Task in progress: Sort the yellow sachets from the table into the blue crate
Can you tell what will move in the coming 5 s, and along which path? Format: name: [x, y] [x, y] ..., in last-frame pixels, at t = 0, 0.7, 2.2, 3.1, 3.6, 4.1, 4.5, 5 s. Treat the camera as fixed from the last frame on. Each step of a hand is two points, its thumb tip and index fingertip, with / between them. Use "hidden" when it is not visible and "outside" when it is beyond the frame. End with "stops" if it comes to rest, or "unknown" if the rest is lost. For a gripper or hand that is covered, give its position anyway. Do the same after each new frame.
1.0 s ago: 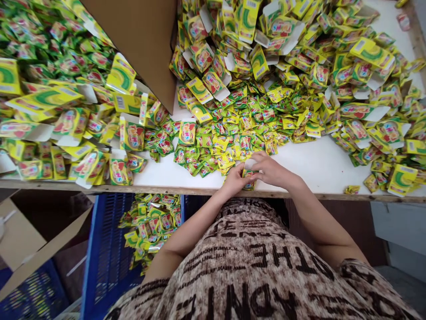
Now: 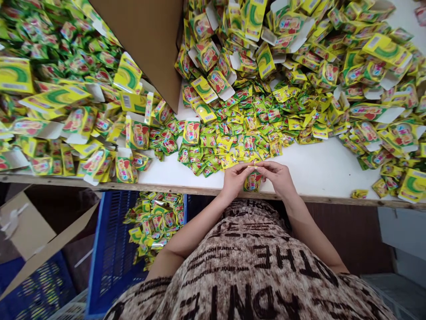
small yellow-green carton: [204, 111] [204, 111] [205, 112] [254, 164] [257, 179] [261, 183] stops
left hand: [255, 168]/[255, 164] [256, 181]/[257, 176] [209, 109]/[194, 97] [257, 160]/[252, 155] [265, 180]/[258, 170] [261, 180]/[261, 177] [260, 170]/[259, 166] [263, 180]/[262, 176]
right hand: [257, 169]/[257, 166] [261, 178]/[258, 176] [260, 159]/[261, 160] [263, 156]/[275, 164] [257, 172]/[257, 177] [264, 180]/[266, 176] [265, 171]/[263, 168] [266, 177]/[264, 174]

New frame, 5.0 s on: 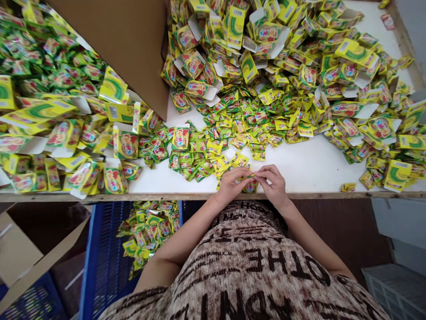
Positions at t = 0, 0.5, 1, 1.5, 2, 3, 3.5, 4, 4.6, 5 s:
small yellow-green carton: [250, 184] [189, 217] hidden hidden hidden hidden hidden hidden hidden hidden
small yellow-green carton: [180, 138] [180, 138] [180, 138] [180, 138] [180, 138] [240, 168] [250, 181] stops
bunch of yellow-green sachets: hidden [254, 147] [240, 172] [219, 163] [221, 162] [249, 157] hidden hidden hidden hidden
left hand: [253, 181]/[252, 176] [200, 208]/[202, 202] [224, 191]/[223, 183] [210, 165]/[213, 168] [219, 165]/[214, 166] [245, 173]/[239, 155] [258, 179]/[251, 178] [256, 180]/[254, 171] [250, 174]/[253, 176] [247, 172]/[247, 168]
right hand: [256, 177]/[253, 175] [255, 151]/[250, 142] [241, 180]/[242, 170] [222, 162]/[219, 160] [220, 163]/[221, 158] [244, 154]/[244, 156] [254, 167]/[254, 170] [254, 168]/[250, 170] [259, 173]/[256, 170] [254, 170]/[251, 169]

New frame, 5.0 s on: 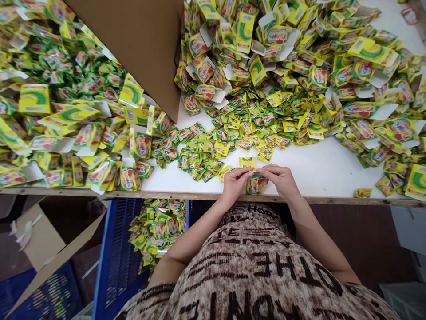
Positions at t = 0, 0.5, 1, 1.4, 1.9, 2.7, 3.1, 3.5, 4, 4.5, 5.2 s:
small yellow-green carton: [256, 183] [254, 185] [214, 208] hidden hidden hidden hidden hidden hidden hidden hidden
small yellow-green carton: [206, 92] [206, 92] [206, 92] [206, 92] [206, 92] [204, 92] [243, 163] [253, 172] [251, 183] [242, 184] [239, 181]
bunch of yellow-green sachets: hidden hidden hidden [227, 171] [229, 170] [254, 158] [253, 155] hidden hidden hidden hidden
left hand: [254, 173]/[254, 169] [258, 181]/[257, 177] [218, 199]/[221, 194] [179, 218]/[179, 217] [218, 175]/[218, 176] [216, 113]/[212, 95] [247, 165]/[241, 159] [258, 175]/[250, 172] [247, 174]/[255, 171] [238, 180]/[238, 174] [238, 166]/[237, 164]
right hand: [260, 172]/[258, 170] [260, 178]/[259, 175] [253, 176]/[249, 176] [223, 177]/[225, 168] [231, 175]/[230, 169] [248, 160]/[253, 155] [249, 155]/[246, 153] [256, 162]/[253, 164] [258, 175]/[257, 174] [248, 180]/[247, 178] [240, 167]/[239, 167]

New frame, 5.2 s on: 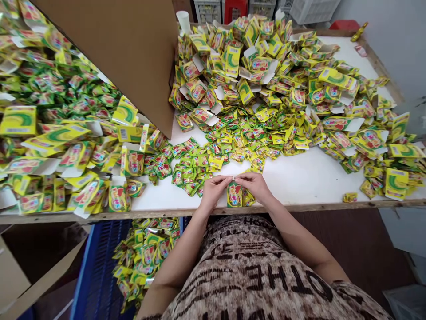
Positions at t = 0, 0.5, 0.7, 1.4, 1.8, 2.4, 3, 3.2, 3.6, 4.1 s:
bunch of yellow-green sachets: hidden hidden hidden [218, 150] [248, 193] [250, 183] [248, 177] [248, 175] [249, 173] [257, 165]
left hand: [233, 179]/[232, 177] [234, 187]/[235, 184] [238, 194]/[237, 187] [179, 251]/[182, 245] [241, 199]/[242, 196] [246, 184]/[243, 181] [243, 172]/[247, 179] [253, 178]/[251, 172] [248, 180]/[247, 163] [204, 123]/[209, 112]
right hand: [235, 180]/[234, 180] [237, 185]/[236, 184] [241, 191]/[238, 188] [218, 155]/[218, 149] [249, 195]/[248, 191] [248, 186]/[253, 184] [248, 175]/[249, 173] [248, 173]/[251, 172] [246, 175]/[246, 173] [252, 167]/[254, 165]

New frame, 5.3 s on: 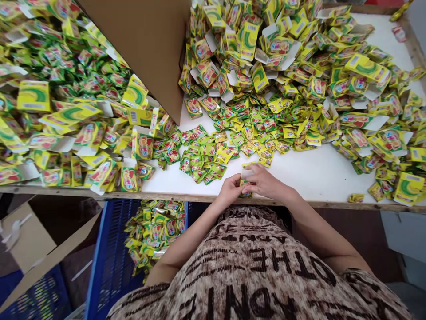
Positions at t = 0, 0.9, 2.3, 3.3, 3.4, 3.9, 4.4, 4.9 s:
small yellow-green carton: [209, 104] [209, 104] [209, 104] [214, 117] [226, 137] [246, 178] [243, 183] [244, 186]
bunch of yellow-green sachets: hidden hidden [225, 152] [254, 145] [260, 132] [253, 169] hidden hidden
left hand: [254, 186]/[250, 183] [250, 176]/[250, 173] [169, 190]/[173, 188] [217, 127]/[214, 128] [223, 140]/[221, 140] [245, 179]/[243, 177] [250, 186]/[248, 181] [242, 177]/[248, 177]
right hand: [243, 189]/[245, 189] [251, 176]/[250, 175] [223, 150]/[225, 151] [246, 147]/[251, 141] [253, 139]/[257, 131] [253, 172]/[249, 174] [245, 179]/[245, 179] [249, 177]/[247, 174]

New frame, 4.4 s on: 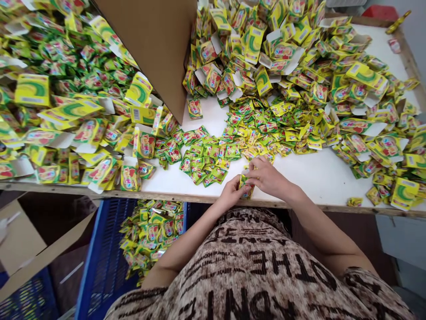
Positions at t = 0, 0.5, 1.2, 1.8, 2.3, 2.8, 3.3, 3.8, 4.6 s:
small yellow-green carton: [246, 185] [246, 188] [246, 189] [235, 187] hidden hidden hidden hidden hidden
small yellow-green carton: hidden hidden [229, 82] [229, 82] [229, 82] [229, 82] [229, 82] [235, 92] [242, 165]
bunch of yellow-green sachets: hidden hidden hidden hidden [247, 156] [232, 149] [236, 149] [246, 140] [261, 159]
left hand: [252, 187]/[250, 182] [245, 179]/[250, 179] [248, 179]/[248, 176] [234, 186]/[236, 177] unknown
right hand: [248, 181]/[247, 180] [252, 178]/[250, 175] [249, 179]/[248, 177] [250, 162]/[247, 158] [247, 161]/[248, 154] [231, 153]/[229, 145] [231, 152]/[236, 151] [244, 141]/[244, 139] [257, 156]/[262, 161]

